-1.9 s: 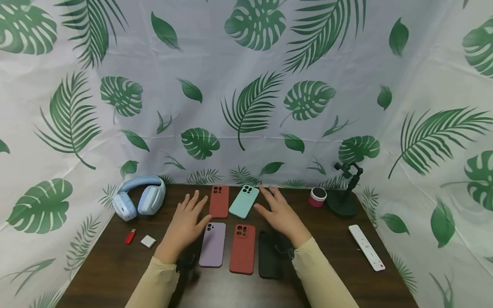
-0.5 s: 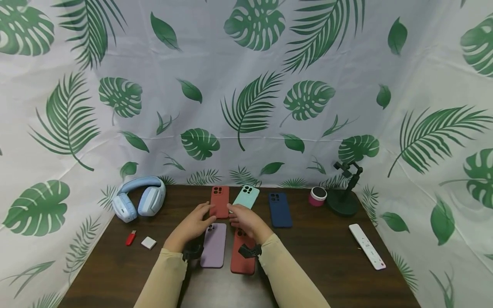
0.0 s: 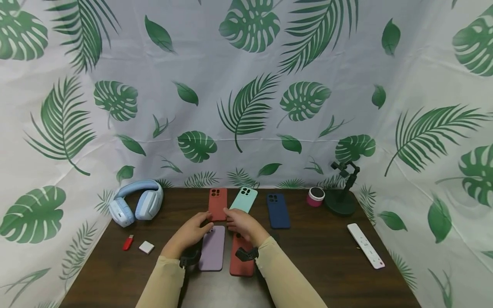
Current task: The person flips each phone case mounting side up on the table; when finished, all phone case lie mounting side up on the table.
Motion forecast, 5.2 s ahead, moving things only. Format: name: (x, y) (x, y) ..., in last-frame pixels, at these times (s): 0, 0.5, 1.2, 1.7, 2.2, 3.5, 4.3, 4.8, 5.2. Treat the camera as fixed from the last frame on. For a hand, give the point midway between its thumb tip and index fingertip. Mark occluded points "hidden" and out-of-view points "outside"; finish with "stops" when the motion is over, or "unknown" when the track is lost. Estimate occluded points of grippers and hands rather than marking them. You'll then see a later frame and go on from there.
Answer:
red phone case: (218, 204) (218, 204) (217, 202) (214, 201) (211, 200) (207, 203) stops
left hand: (215, 218) (214, 219) (214, 219) (212, 216) (213, 212) (204, 212) (205, 216) (206, 214) (215, 209)
right hand: (228, 211) (227, 212) (223, 208) (220, 206) (215, 206) (217, 209) (218, 211) (224, 210) (237, 204)

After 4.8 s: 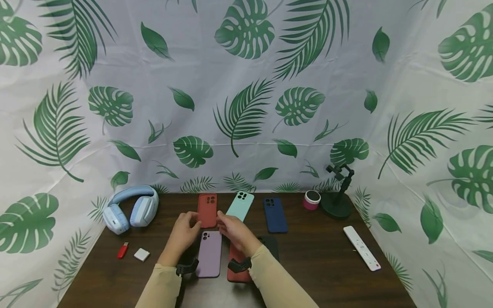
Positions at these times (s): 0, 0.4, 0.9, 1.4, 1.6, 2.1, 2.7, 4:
left hand: (202, 218) (211, 214) (231, 210) (240, 211) (240, 212) (241, 213) (240, 212) (243, 217)
right hand: (221, 214) (234, 208) (250, 205) (254, 206) stops

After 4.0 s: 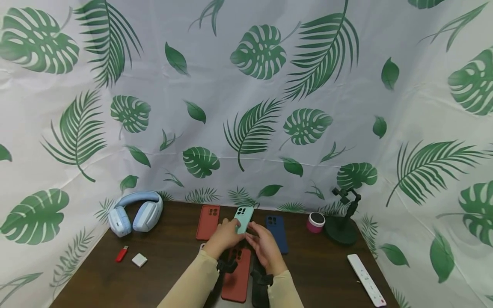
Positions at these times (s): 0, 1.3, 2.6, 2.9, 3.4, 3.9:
left hand: (245, 230) (240, 224) (235, 219) (237, 224) (241, 230) (243, 231)

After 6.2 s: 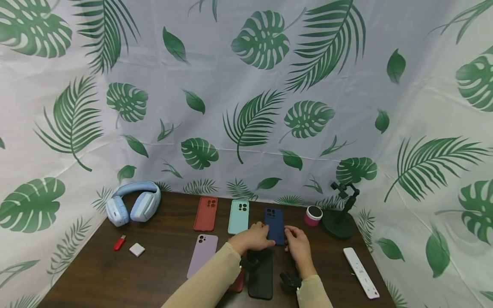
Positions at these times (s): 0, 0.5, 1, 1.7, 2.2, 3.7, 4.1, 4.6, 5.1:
navy blue phone case: (275, 226) (275, 225) (275, 226) (275, 222) (273, 219) (270, 217) stops
left hand: (274, 233) (272, 235) (272, 235) (277, 231) (280, 224) (274, 218) (269, 221) (267, 221) (267, 228)

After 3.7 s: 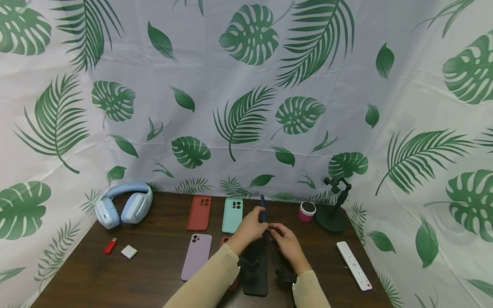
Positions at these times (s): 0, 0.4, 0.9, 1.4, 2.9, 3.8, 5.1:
left hand: (267, 216) (263, 218) (260, 219) (261, 225) (262, 247) (268, 262) (267, 260)
right hand: (272, 227) (273, 228) (272, 227) (273, 227) (274, 252) (272, 254) (270, 253)

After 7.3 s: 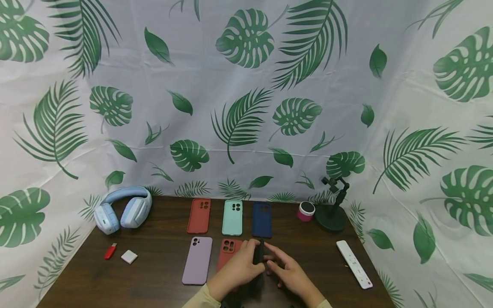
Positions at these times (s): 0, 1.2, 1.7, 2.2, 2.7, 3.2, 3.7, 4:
left hand: (263, 253) (258, 254) (256, 258) (260, 253) (261, 256) (264, 256) (260, 257) (248, 249)
right hand: (269, 252) (269, 256) (272, 254) (276, 250) (279, 248) (279, 249) (280, 248) (275, 244)

